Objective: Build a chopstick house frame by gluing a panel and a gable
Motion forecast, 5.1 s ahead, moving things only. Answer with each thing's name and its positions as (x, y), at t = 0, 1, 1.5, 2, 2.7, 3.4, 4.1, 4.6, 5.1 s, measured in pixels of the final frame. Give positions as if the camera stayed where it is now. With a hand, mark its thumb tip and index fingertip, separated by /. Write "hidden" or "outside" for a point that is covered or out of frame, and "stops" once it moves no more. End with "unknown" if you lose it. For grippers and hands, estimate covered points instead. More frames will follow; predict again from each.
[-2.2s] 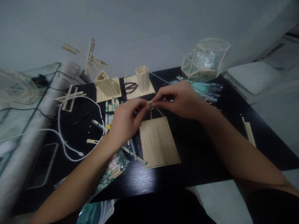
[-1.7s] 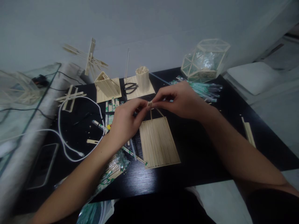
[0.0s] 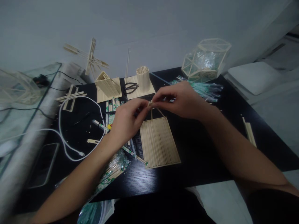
left hand: (150, 108)/(149, 109) (149, 108)/(149, 108) (151, 108)/(149, 108) (150, 107)/(149, 109) (150, 107)/(150, 107) (151, 107)/(149, 107) (150, 107)/(149, 107) (144, 106)/(147, 104) (143, 104)/(145, 103)
right hand: (153, 105)/(154, 105) (150, 107)/(153, 105) (151, 106)/(152, 105) (151, 106)/(152, 106) (151, 108)/(151, 103) (150, 107)/(151, 104) (150, 107)/(151, 104) (148, 106)/(150, 104) (149, 103)/(150, 100)

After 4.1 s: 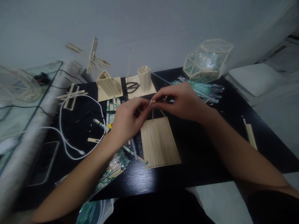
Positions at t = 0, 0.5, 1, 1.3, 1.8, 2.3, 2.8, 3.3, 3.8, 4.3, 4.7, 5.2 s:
left hand: (151, 107)/(150, 107) (145, 106)/(148, 104) (144, 103)/(146, 103) (144, 103)/(146, 103) (144, 105)/(147, 106) stops
right hand: (151, 106)/(152, 104) (150, 106)/(152, 104) (150, 103)/(151, 100) (152, 101)/(151, 92) (150, 108)/(147, 97) (148, 104)/(149, 100) (148, 104)/(148, 100) (148, 104)/(149, 100) (148, 104)/(149, 101) (148, 104)/(149, 101) (148, 104)/(149, 100) (148, 104)/(148, 103)

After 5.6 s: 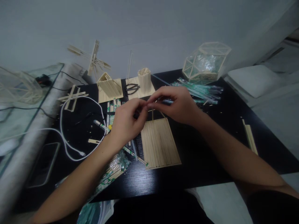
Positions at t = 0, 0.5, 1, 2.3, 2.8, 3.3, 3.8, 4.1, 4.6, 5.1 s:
right hand: (148, 105)/(148, 105) (148, 105)/(148, 105) (149, 106)/(148, 105) (146, 107)/(148, 103) (148, 106)/(146, 103) (144, 108)/(145, 103) (149, 108)/(149, 98) (149, 106)/(150, 98) (149, 108)/(148, 101) (150, 105)/(149, 101)

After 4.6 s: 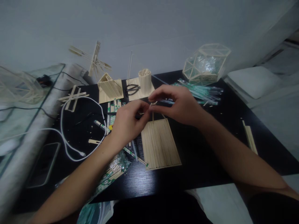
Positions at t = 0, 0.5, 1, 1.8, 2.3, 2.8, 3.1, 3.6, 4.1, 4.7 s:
right hand: (149, 108)/(149, 101) (150, 106)/(150, 101) (149, 107)/(150, 103) (149, 106)/(150, 107) (149, 105)/(150, 107) (149, 105)/(151, 107) (149, 105)/(151, 107) (149, 105)/(151, 107) (149, 106)/(150, 107) (149, 105)/(150, 104)

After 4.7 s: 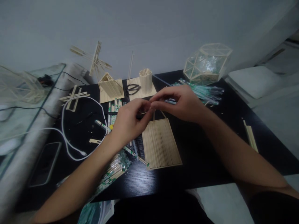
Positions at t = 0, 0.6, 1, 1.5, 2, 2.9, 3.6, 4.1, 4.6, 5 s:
left hand: (151, 109)/(151, 109) (157, 105)/(155, 103) (157, 104)/(154, 105) (157, 104)/(153, 104) (140, 113)/(139, 110) (131, 121)/(126, 129) stops
right hand: (150, 104)/(151, 103) (162, 84)/(159, 92) (166, 82)/(162, 90) (164, 86)/(159, 92) (158, 97)/(155, 94) (147, 120)/(148, 119) (163, 130)/(161, 132) (207, 98)/(203, 99) (167, 120)/(157, 112) (157, 118)/(155, 117)

